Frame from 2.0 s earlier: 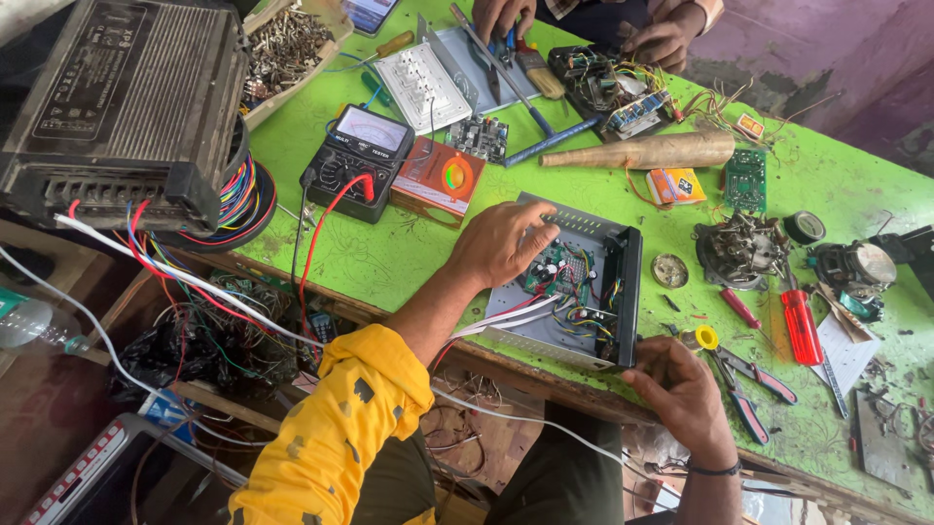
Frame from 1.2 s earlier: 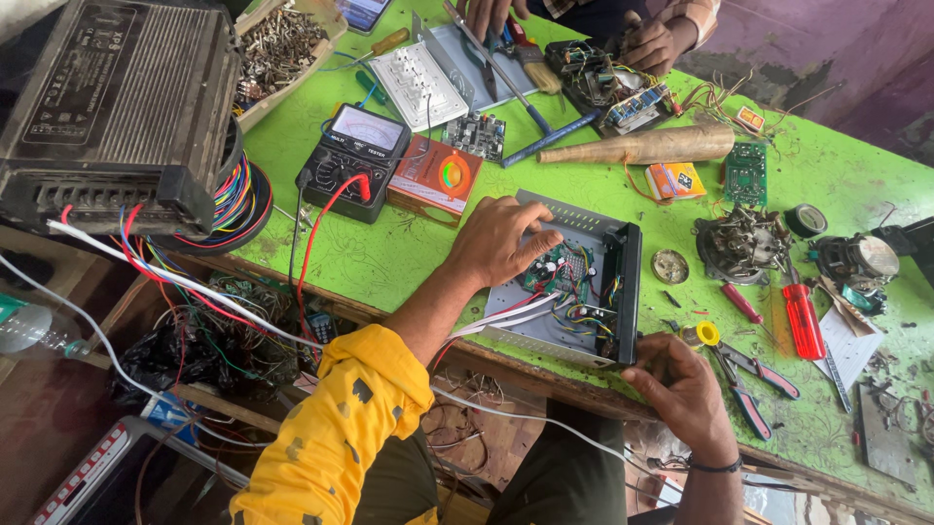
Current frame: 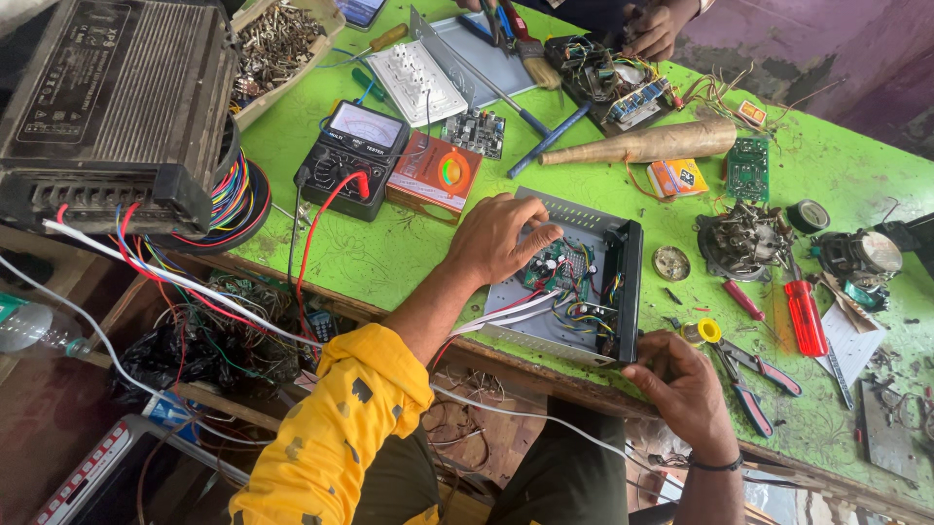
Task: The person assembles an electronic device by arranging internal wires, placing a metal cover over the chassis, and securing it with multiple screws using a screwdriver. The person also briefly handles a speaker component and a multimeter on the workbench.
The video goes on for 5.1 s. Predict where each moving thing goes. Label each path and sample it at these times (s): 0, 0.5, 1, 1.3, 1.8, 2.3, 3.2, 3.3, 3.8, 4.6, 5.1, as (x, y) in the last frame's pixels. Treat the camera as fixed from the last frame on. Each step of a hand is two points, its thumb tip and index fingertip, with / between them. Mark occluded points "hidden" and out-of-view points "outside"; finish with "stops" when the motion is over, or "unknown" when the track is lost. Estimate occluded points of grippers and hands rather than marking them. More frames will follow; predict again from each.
metal chassis with circuit board and black front panel: (563, 279) (560, 277) (561, 271) (561, 266) (559, 260) (556, 250) (553, 319) (552, 320) (554, 324) (543, 331) (523, 346)
white and red device wires: (514, 308) (514, 308) (514, 308) (514, 308) (514, 308) (514, 308) (509, 346) (513, 343) (505, 347) (492, 356) (519, 397)
left hand: (562, 233)/(538, 225) (559, 232)/(536, 226) (559, 228)/(536, 224) (560, 225)/(536, 221) (558, 219)/(537, 217) (556, 212)/(534, 212) (495, 379)/(483, 346) (496, 372)/(490, 341) (472, 360)/(483, 340) (457, 363)/(456, 356) (493, 431)/(491, 414)
right hand: (623, 372)/(638, 349) (624, 371)/(633, 350) (627, 362)/(632, 347) (625, 358)/(631, 343) (624, 352)/(629, 337) (621, 342)/(626, 327) (647, 352)/(651, 337) (650, 347)/(651, 333) (617, 354)/(635, 324) (594, 365)/(610, 330) (598, 334)/(588, 297)

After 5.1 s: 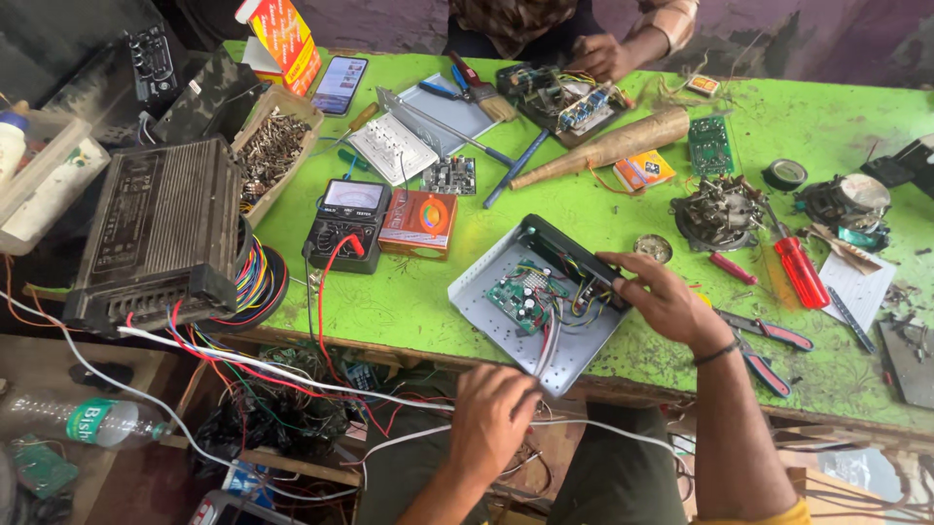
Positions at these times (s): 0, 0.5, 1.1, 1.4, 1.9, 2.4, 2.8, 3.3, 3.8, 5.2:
metal chassis with circuit board and black front panel: (540, 302) (542, 320) (542, 320) (542, 320) (542, 320) (542, 320) (542, 320) (542, 320) (539, 328) (534, 320)
white and red device wires: (547, 350) (562, 381) (562, 381) (562, 381) (562, 381) (562, 381) (562, 381) (557, 385) (555, 386) (550, 380)
left hand: (537, 396)/(531, 379) (357, 381)/(354, 366) (314, 436)/(313, 428) (380, 417)/(381, 404) (463, 349)/(448, 322) (506, 388)/(486, 334) (538, 402)/(526, 343) (517, 363)/(518, 337) (535, 341)/(530, 316) (530, 332)/(531, 328)
right hand: (619, 287)/(602, 256) (674, 324)/(680, 315) (674, 327)/(682, 329) (644, 337)/(673, 319) (596, 376)/(621, 307) (623, 368)/(629, 350) (612, 372)/(619, 357) (604, 370)/(614, 354) (601, 368)/(608, 354) (542, 378)/(547, 323)

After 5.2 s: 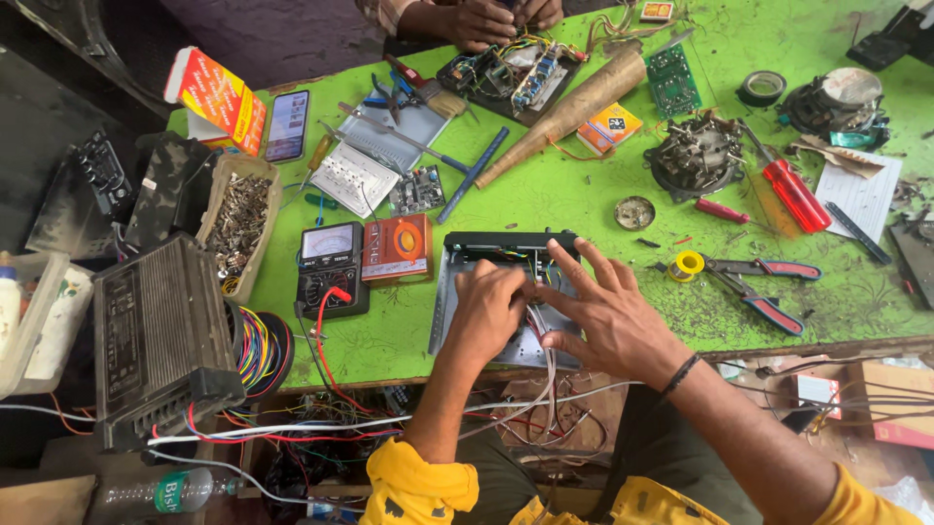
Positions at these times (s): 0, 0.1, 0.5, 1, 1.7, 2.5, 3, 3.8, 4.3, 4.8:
grey vented metal cover: (394, 128) (394, 128) (394, 128) (394, 128) (394, 128) (394, 128) (393, 127) (292, 82) (207, 53) (569, 264)
white and red device wires: (546, 344) (546, 345) (547, 336) (551, 338) (550, 321) (533, 392) stops
left hand: (524, 299)/(524, 294) (529, 297)/(521, 280) (538, 291)/(532, 282) (538, 283)/(536, 277) (554, 271)/(547, 268) (381, 145)/(387, 123) (379, 138)/(383, 138) (268, 65)/(268, 63) (104, 24)/outside (534, 323)/(513, 302)
right hand: (541, 343)/(535, 288) (541, 345)/(535, 292) (551, 349)/(552, 296) (550, 320)/(560, 284) (569, 273)/(567, 262) (642, 266)/(638, 262) (636, 274)/(631, 269) (626, 263)/(621, 261) (622, 264)/(617, 262) (765, 319)/(691, 307)

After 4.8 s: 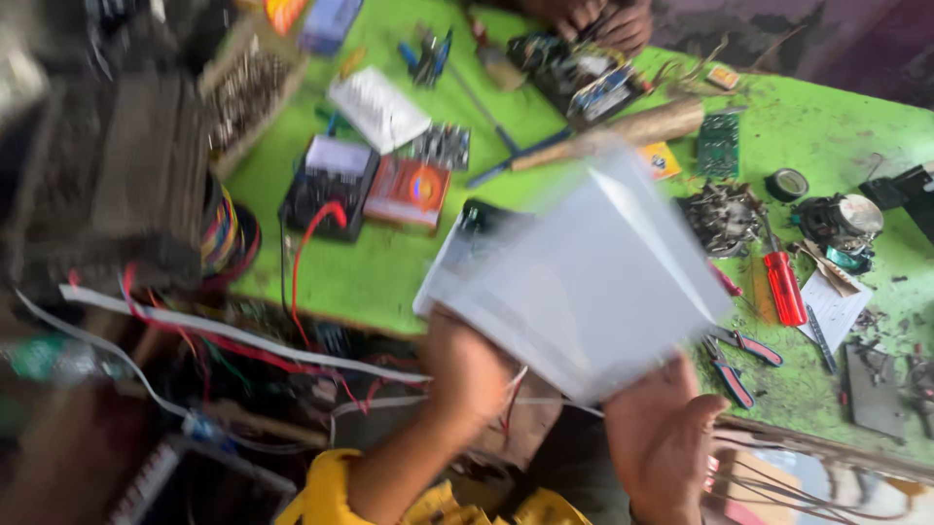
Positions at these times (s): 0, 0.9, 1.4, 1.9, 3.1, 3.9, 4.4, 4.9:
metal chassis with circuit board and black front panel: (460, 255) (460, 255) (505, 232) (509, 228) (515, 226) (534, 238) (574, 254) (598, 248)
grey vented metal cover: (584, 280) (535, 286) (518, 288) (519, 286) (512, 291) (487, 300) (503, 299) (491, 278)
left hand: (520, 324)/(510, 296) (495, 330)/(459, 282) (469, 330)/(439, 289) (481, 345)/(445, 293) (459, 258)/(447, 248) (418, 253)/(413, 241) (452, 225)/(450, 210) (559, 341)/(591, 283)
right hand: (721, 390)/(660, 358) (602, 345)/(588, 311) (572, 308)/(596, 283) (577, 309)/(595, 272) (579, 317)/(595, 287) (493, 393)/(555, 311) (502, 394)/(541, 339) (718, 327)/(735, 319)

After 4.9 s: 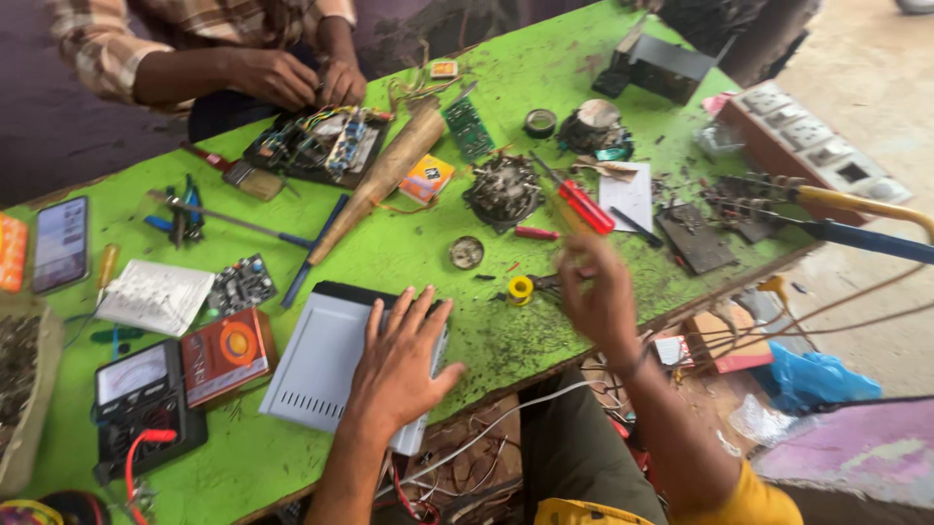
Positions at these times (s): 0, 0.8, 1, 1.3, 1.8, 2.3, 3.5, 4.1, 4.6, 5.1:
grey vented metal cover: (343, 367) (345, 365) (346, 364) (346, 366) (347, 367) (350, 367) (308, 405) (316, 403) stops
orange and white warranty card: (626, 197) (593, 200) (604, 189) (597, 111) (568, 169) stops
left hand: (456, 363)/(447, 297) (445, 354)/(445, 294) (449, 352)/(448, 292) (450, 355)/(448, 296) (453, 354)/(451, 294) (453, 354)/(450, 295) (406, 400)/(412, 326) (415, 395)/(422, 325) (422, 392)/(424, 324) (424, 387)/(424, 322)
right hand: (561, 261)/(567, 245) (585, 207)/(618, 183) (605, 178)/(632, 157) (604, 91)/(618, 82) (668, 175)/(668, 165) (666, 174)/(671, 170) (417, 377)/(427, 348) (428, 370)/(432, 360) (431, 365)/(438, 362) (428, 359)/(444, 369)

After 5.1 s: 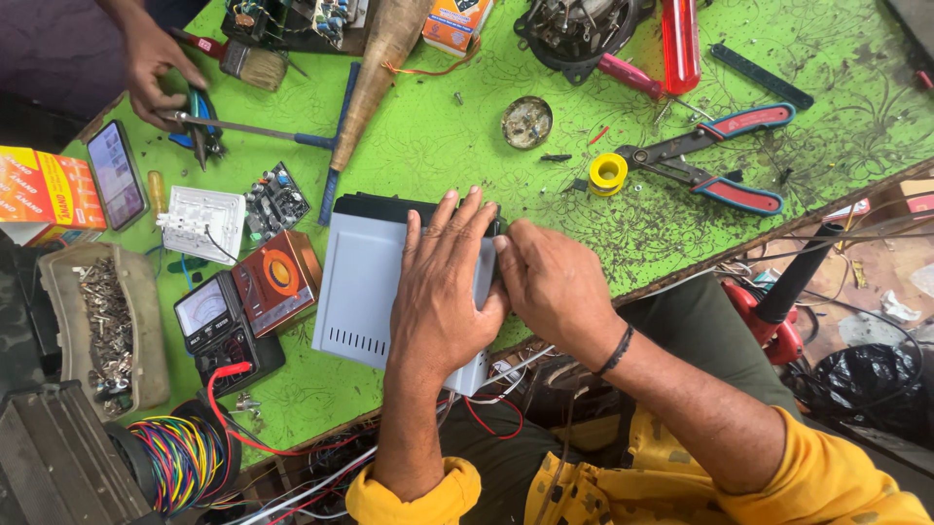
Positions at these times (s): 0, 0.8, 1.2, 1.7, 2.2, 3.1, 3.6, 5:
metal chassis with circuit board and black front panel: (397, 209) (378, 210) (377, 207) (373, 207) (360, 212) (362, 235) stops
grey vented metal cover: (388, 299) (391, 289) (392, 284) (396, 281) stops
green-handled screwdriver: (187, 264) (187, 264) (187, 264) (187, 264) (187, 264) (187, 264) (196, 250) (639, 272)
left hand: (496, 278)/(486, 203) (505, 269)/(487, 185) (507, 259)/(491, 179) (515, 257)/(494, 179) (514, 253)/(501, 172) (479, 227)/(430, 159) (206, 256)/(193, 222) (635, 343)/(590, 272)
right hand: (497, 245)/(518, 254) (502, 227)/(528, 243) (498, 222)/(529, 235) (515, 226)/(524, 224) (521, 204)/(539, 220) (545, 197)/(555, 219) (532, 213)/(549, 231) (658, 260)/(632, 233)

